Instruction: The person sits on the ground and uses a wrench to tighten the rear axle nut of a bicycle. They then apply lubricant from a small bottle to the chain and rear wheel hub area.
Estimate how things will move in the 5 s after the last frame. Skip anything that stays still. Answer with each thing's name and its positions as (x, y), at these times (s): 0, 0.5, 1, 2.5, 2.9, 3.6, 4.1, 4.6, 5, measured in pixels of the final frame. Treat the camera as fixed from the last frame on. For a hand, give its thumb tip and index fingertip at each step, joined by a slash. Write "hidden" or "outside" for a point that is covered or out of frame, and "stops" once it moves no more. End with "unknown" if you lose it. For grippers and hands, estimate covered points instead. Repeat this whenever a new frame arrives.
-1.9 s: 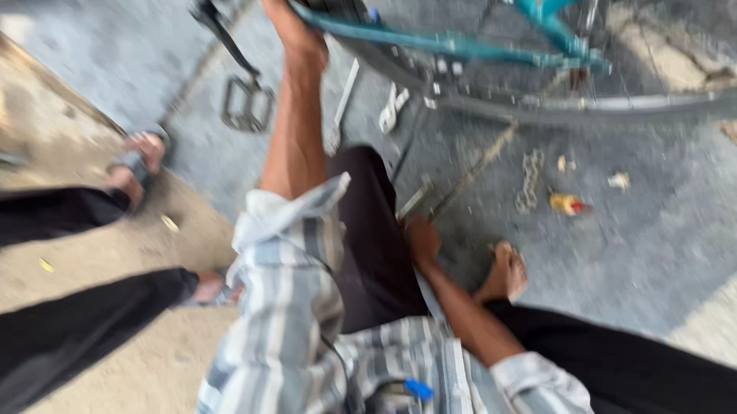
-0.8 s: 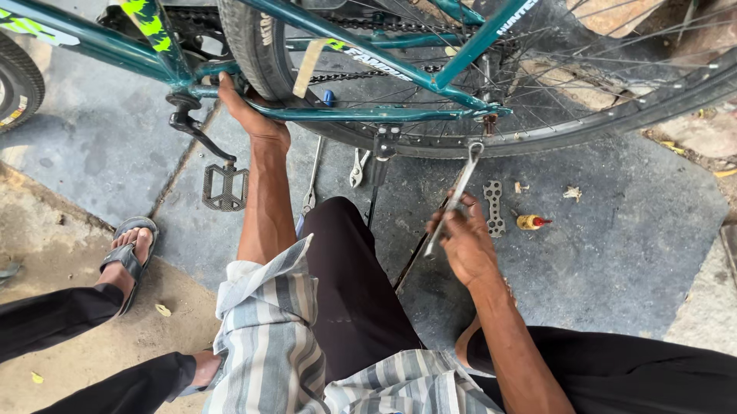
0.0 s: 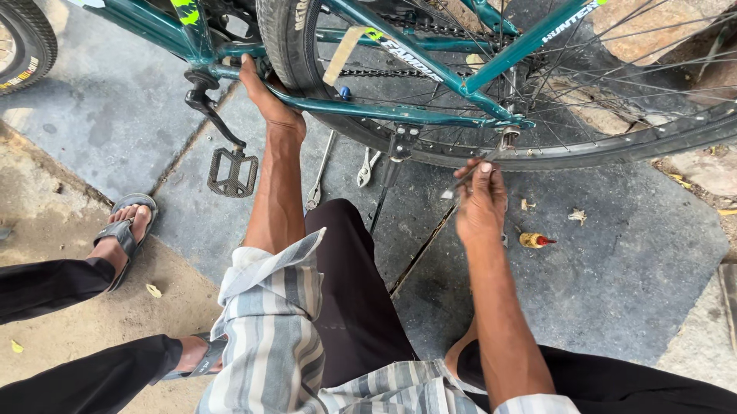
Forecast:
long silver ring wrench: (477, 168) (458, 160) (569, 152) (514, 179) (589, 146) (632, 139) (500, 165) (641, 145) (630, 126)
teal bicycle: (375, 38) (376, 43) (374, 43) (392, 50) (395, 46) (396, 41) (386, 46) (391, 44) (385, 50)
right hand: (482, 165)/(474, 168) (457, 160)/(466, 158) (550, 153)/(546, 148) (511, 175)/(510, 166) (547, 143)/(542, 134) (567, 150)/(553, 145) (495, 166)/(494, 159) (574, 157)/(556, 148) (540, 145)/(563, 147)

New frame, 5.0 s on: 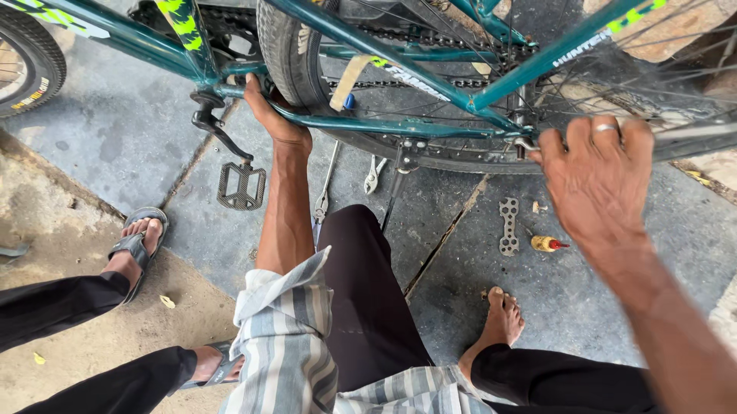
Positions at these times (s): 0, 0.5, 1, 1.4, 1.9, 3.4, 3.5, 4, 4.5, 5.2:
long silver ring wrench: (633, 137) (527, 182) (646, 131) (654, 144) (601, 170) (589, 137) (592, 137) (606, 146) (631, 151) (616, 161)
teal bicycle: (380, 63) (378, 63) (383, 58) (372, 67) (352, 80) (410, 40) (411, 40) (408, 47) (427, 44) (428, 59)
left hand: (244, 75)/(273, 52) (246, 69)/(271, 43) (248, 68)/(283, 46) (247, 71)/(277, 50) (250, 76)/(276, 56) (271, 58)/(271, 82) (271, 58)/(270, 83) (268, 58)/(275, 84) (272, 67)/(282, 84) (270, 79)/(278, 87)
right hand: (540, 157)/(564, 159) (526, 176)/(521, 184) (536, 153)/(568, 148) (593, 158)/(683, 145) (567, 171)/(608, 183) (591, 147)/(626, 160) (598, 145)/(633, 160) (616, 156)/(644, 161) (640, 170)/(659, 162) (619, 183)/(638, 184)

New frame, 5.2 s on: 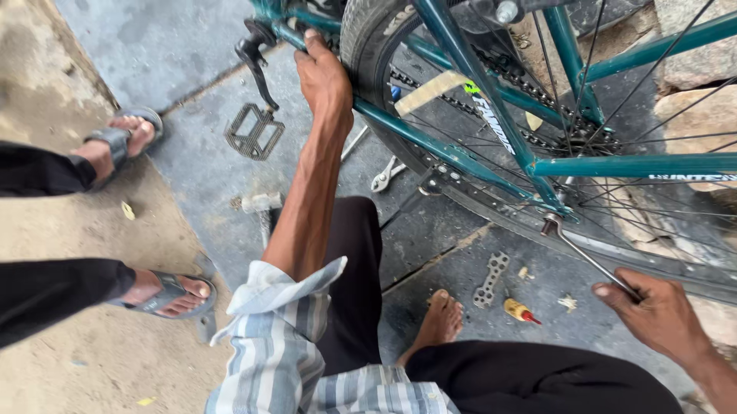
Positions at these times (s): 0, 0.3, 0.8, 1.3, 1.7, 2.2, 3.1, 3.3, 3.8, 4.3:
long silver ring wrench: (599, 266) (567, 249) (613, 320) (618, 289) (614, 276) (610, 268) (574, 263) (573, 286) (621, 282) (613, 278)
teal bicycle: (472, 90) (472, 79) (468, 70) (467, 72) (477, 79) (466, 75) (483, 72) (470, 72) (471, 69) (488, 79)
left hand: (308, 36)/(313, 48) (316, 22)/(318, 44) (314, 15)/(314, 46) (314, 17)/(317, 48) (317, 23)/(321, 50) (314, 29)/(326, 53) (326, 18)/(329, 51) (324, 16)/(330, 48) (323, 19)/(327, 51) (327, 24)/(330, 51)
right hand: (592, 288)/(609, 296) (548, 261)/(562, 252) (575, 290)/(580, 281) (577, 257)/(584, 259) (613, 288)/(625, 301) (625, 289)/(622, 275) (550, 271)/(554, 245) (565, 282)/(566, 280) (596, 270)/(619, 280) (611, 283)/(621, 296)

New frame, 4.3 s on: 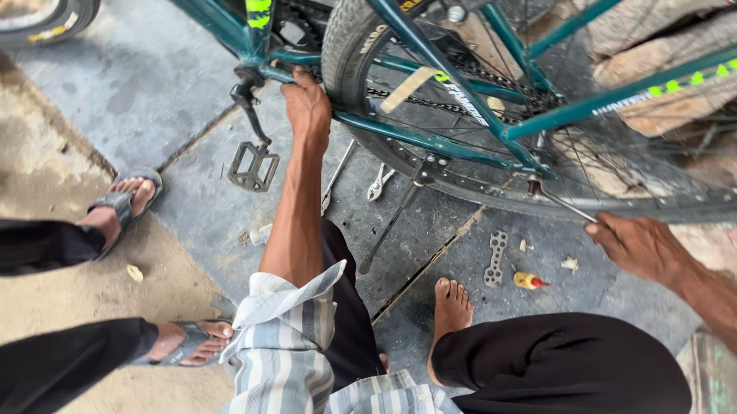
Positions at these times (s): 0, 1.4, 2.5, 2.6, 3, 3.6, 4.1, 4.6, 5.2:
long silver ring wrench: (590, 219) (473, 297) (446, 251) stops
teal bicycle: (442, 78) (400, 47) (442, 67) (442, 63) (443, 50) (449, 58) (458, 60) (445, 62) (446, 60)
left hand: (297, 60)/(302, 83) (292, 44)/(305, 71) (307, 57)/(309, 77) (310, 76)/(315, 90) (369, 115)/(343, 109) (373, 106)/(339, 94) (397, 175)/(389, 186) (364, 184)/(357, 185) (358, 179)/(341, 175)
right hand: (593, 229)/(605, 240) (483, 307)/(481, 300) outside/(642, 74) outside/(638, 84) outside/(645, 79) outside/(648, 83) (702, 29)/(663, 84) (714, 36)/(650, 95) (721, 30)/(643, 90)

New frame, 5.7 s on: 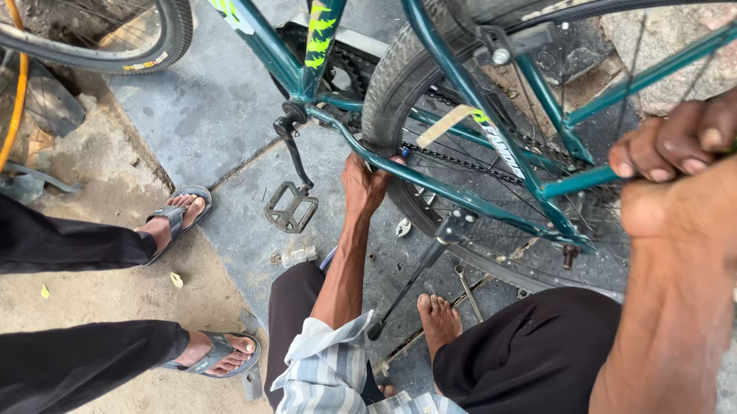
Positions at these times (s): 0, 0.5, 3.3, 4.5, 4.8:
teal bicycle: (480, 117) (485, 124) (507, 138) (510, 132) (497, 134)
left hand: (402, 159)/(384, 154) (409, 182)/(382, 170) (333, 209)/(326, 206) (333, 214)/(317, 216) (327, 213)/(309, 218)
right hand: (734, 113)/(710, 159) (733, 129)/(712, 166) unknown

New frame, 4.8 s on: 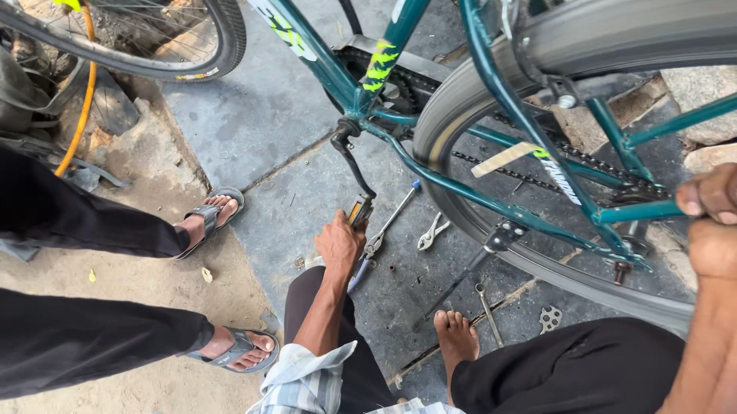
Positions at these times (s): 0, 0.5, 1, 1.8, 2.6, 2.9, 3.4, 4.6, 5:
teal bicycle: (541, 154) (533, 147) (501, 134) (552, 139) (490, 140) (494, 141) (518, 131) (454, 132) (471, 136)
small yellow oil bottle with red nozzle: hidden hidden hidden hidden (578, 373) hidden hidden (572, 368) (685, 369)
left hand: (363, 220)/(345, 223) (359, 216)/(341, 222) (353, 211)/(337, 213) (362, 217)/(349, 221) (448, 210)/(438, 170) (520, 236)/(509, 199) (499, 234)/(507, 196) (493, 241)/(500, 200) (498, 240)/(504, 200)
right hand: outside (735, 159)/(736, 201) (729, 125)/(705, 168) (728, 182)/(702, 187) (491, 346)/(495, 356) (465, 317)/(468, 327) (430, 297)/(434, 304) (567, 378)/(584, 376) (681, 389)/(704, 384)

